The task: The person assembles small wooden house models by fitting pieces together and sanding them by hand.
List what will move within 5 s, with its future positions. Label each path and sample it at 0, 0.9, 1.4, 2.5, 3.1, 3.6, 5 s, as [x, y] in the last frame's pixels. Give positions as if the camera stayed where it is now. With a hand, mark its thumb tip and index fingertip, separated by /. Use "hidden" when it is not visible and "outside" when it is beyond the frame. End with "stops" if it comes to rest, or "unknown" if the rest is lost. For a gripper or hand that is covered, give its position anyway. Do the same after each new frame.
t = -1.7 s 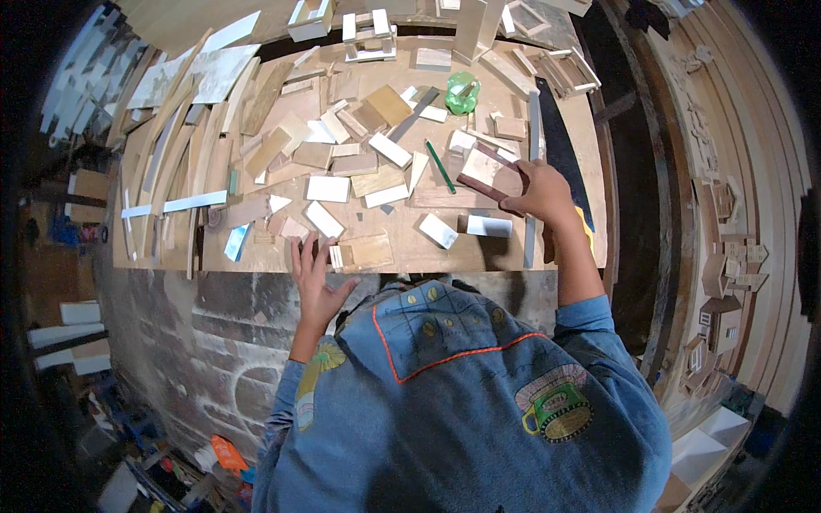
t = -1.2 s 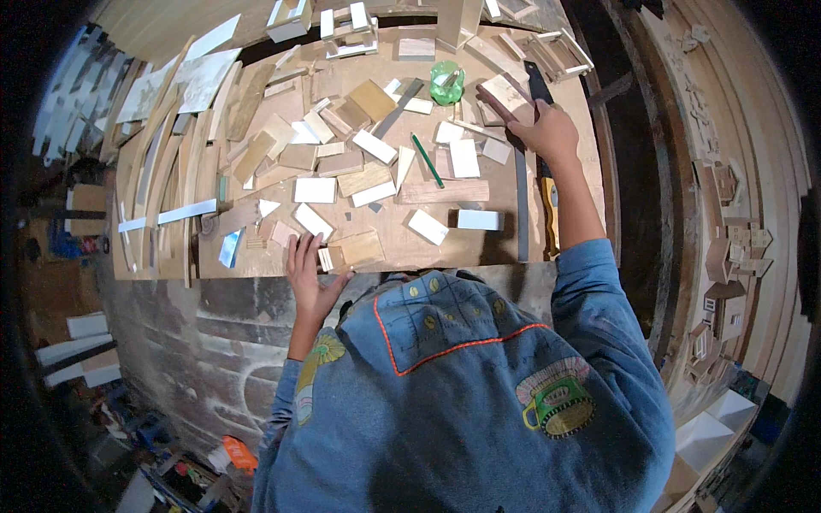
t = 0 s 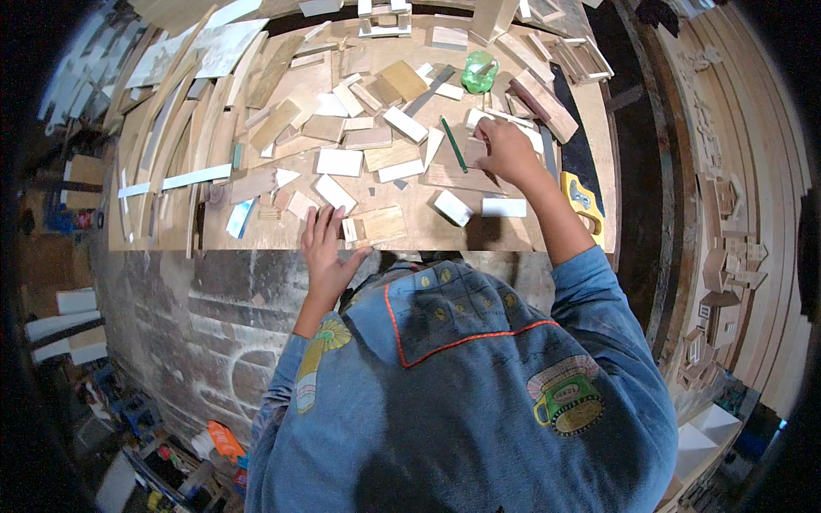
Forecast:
square plywood block: [477, 150] [341, 234] [346, 228] [359, 223] [510, 139] [449, 119] [449, 119]
small white-faced wood block: [453, 206] [453, 206] [453, 206] [453, 206] [453, 206] [446, 203] [363, 221]
right hand: [480, 157]/[484, 138] [380, 237]/[359, 191] [372, 237]/[358, 188] [375, 242]/[362, 198] [493, 155]/[504, 133] [450, 217]/[451, 196] [377, 236]/[360, 209]

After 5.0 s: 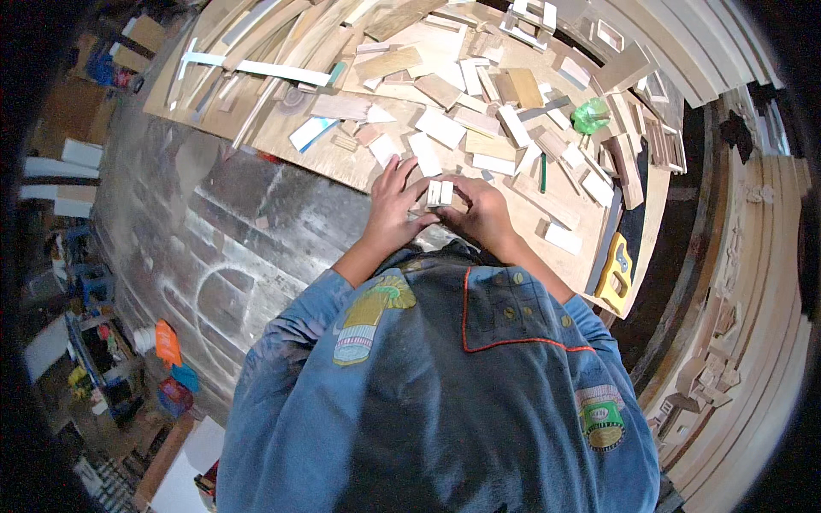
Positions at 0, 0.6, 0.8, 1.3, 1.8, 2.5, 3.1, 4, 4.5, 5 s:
small white-faced wood block: [446, 192] [454, 194] [456, 194] [453, 193] [511, 194] [549, 165] stops
small pale wood tile: [384, 149] [384, 149] [384, 149] [384, 149] [384, 149] [389, 154] [384, 137] [447, 196] [439, 197] [438, 197]
left hand: [435, 218]/[430, 182] [446, 221]/[435, 178] [447, 221]/[438, 178] [446, 221]/[437, 177] [436, 218]/[430, 175] [389, 179]/[380, 146] [369, 144]/[376, 141] [420, 193]/[414, 175] [426, 201]/[422, 182] [427, 201]/[425, 184]
right hand: [444, 212]/[442, 180] [449, 212]/[451, 183] [450, 212]/[454, 182] [446, 214]/[449, 181] [501, 213]/[512, 200] [545, 181]/[560, 165] [525, 166]/[532, 141] [458, 213]/[454, 186] [443, 215]/[443, 187] [439, 218]/[438, 185]

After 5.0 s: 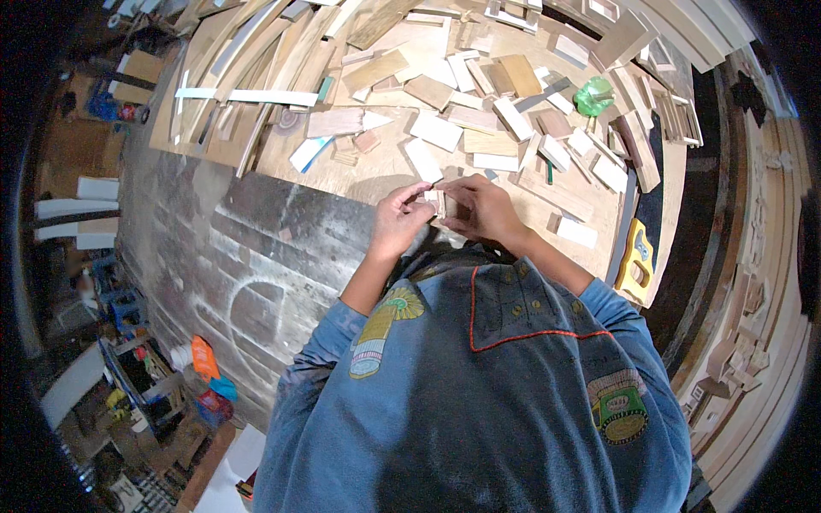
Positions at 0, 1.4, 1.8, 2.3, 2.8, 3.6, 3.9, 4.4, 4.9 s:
small pale wood tile: [441, 203] [441, 205] [487, 153] hidden hidden hidden hidden hidden hidden
tan rectangular plank: [375, 71] [375, 71] [375, 71] [375, 71] [375, 71] [375, 71] [389, 57] [323, 35] [317, 53]
left hand: [432, 206]/[429, 188] [433, 208]/[429, 188] [430, 207]/[424, 190] [390, 181]/[388, 170] [369, 115]/[363, 98] [369, 82]/[370, 50] [380, 78]/[383, 48] [324, 52]/[318, 33] [316, 73]/[313, 50]
right hand: [446, 223]/[442, 188] [444, 223]/[436, 188] [482, 170]/[491, 142] [520, 101]/[525, 81] [429, 110]/[401, 104] [490, 37]/[481, 26] [481, 109]/[497, 101] [486, 99]/[492, 96] [543, 91]/[541, 89]

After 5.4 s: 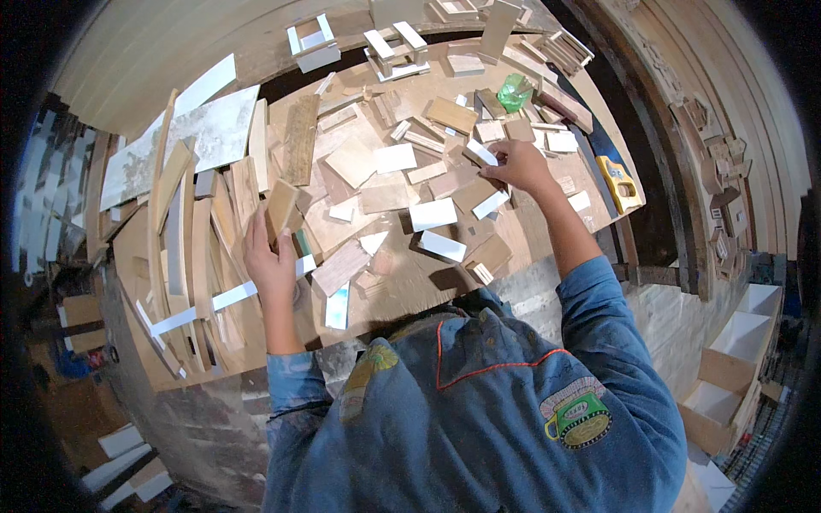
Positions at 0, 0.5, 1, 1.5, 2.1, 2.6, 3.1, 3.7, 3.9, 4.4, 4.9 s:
square plywood block: [520, 130] [520, 130] [520, 130] [517, 128] [550, 157] [521, 236] [522, 239] [512, 255] stops
small white-faced wood block: hidden hidden [528, 149] [528, 158] [527, 170] stops
long white-topped wood block: [481, 154] [495, 166] [470, 220] [458, 235] stops
left hand: [284, 231]/[262, 205] [326, 246]/[310, 212] [332, 269]/[324, 238] [335, 287]/[325, 262] [359, 278]/[356, 252] [400, 276]/[397, 250] [429, 301]/[419, 278] [433, 337]/[417, 326] [431, 337]/[415, 329] [429, 336]/[412, 327] [426, 332]/[410, 324]
right hand: [485, 165]/[492, 152] [501, 167]/[495, 159] [521, 173]/[516, 162] [506, 142]/[525, 136] [555, 161]/[548, 149] [517, 248]/[515, 231] [512, 250]/[495, 215] [510, 248]/[488, 221] stops

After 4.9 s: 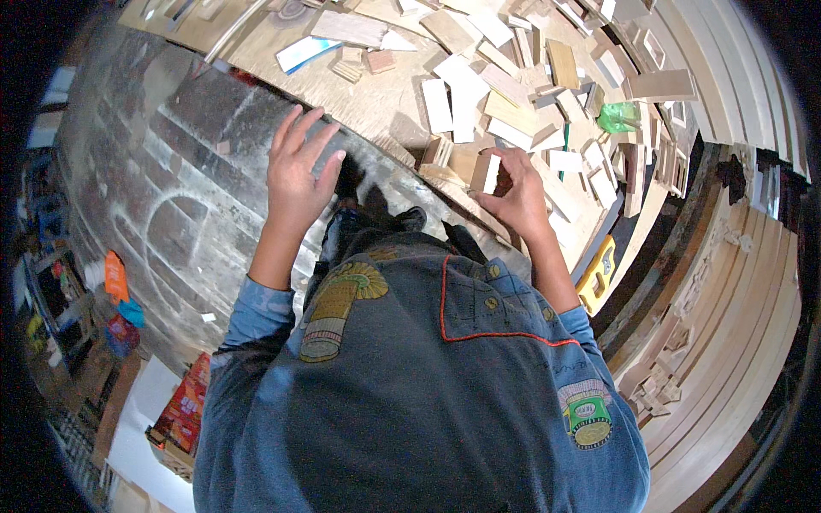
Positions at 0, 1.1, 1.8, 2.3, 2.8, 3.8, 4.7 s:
square plywood block: [485, 173] [478, 175] [473, 171] [532, 219] [571, 234] [530, 221] [541, 195]
left hand: [336, 152]/[335, 127] [328, 157]/[333, 129] [380, 161]/[394, 131] [517, 182]/[523, 183] [569, 227]/[572, 213] [528, 218]/[531, 212] [523, 156]/[550, 179]
right hand: [478, 194]/[488, 153] [463, 195]/[484, 157] [461, 192]/[481, 155] [526, 248]/[545, 206] [535, 256]/[569, 217] [609, 185]/[633, 178] [595, 202]/[610, 178]

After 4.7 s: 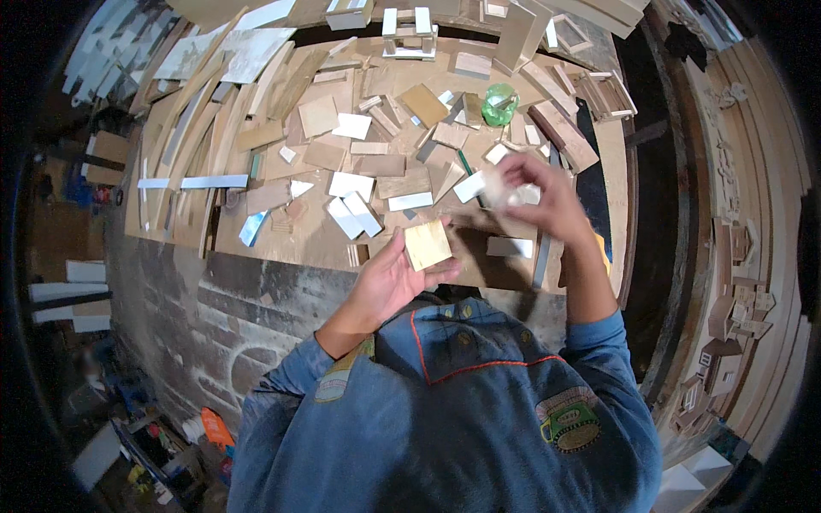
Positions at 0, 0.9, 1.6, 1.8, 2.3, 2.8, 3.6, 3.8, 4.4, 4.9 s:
square plywood block: [427, 244] [451, 266] [455, 261] [455, 265] [463, 280] [473, 286] [459, 282] [442, 271] [431, 264] [440, 268]
small brownish plywood block: [495, 187] [475, 263] [484, 262] [482, 266] [485, 285] [492, 292] [488, 286] [538, 222] [547, 168] [552, 166]
left hand: [397, 224]/[444, 219] [447, 264]/[471, 236] [454, 257]/[473, 237] [453, 261]/[473, 243] [468, 299]/[480, 251] [482, 319]/[487, 252] [468, 284]/[478, 259] [440, 261]/[457, 252] [421, 246]/[444, 244] [439, 263]/[451, 246]
right hand: [502, 207]/[501, 175] [477, 283]/[473, 234] [481, 300]/[485, 226] [481, 294]/[478, 233] [485, 303]/[482, 252] [488, 310]/[482, 262] [488, 299]/[487, 250] [527, 249]/[538, 208] [529, 209]/[536, 179] [519, 204]/[540, 185]

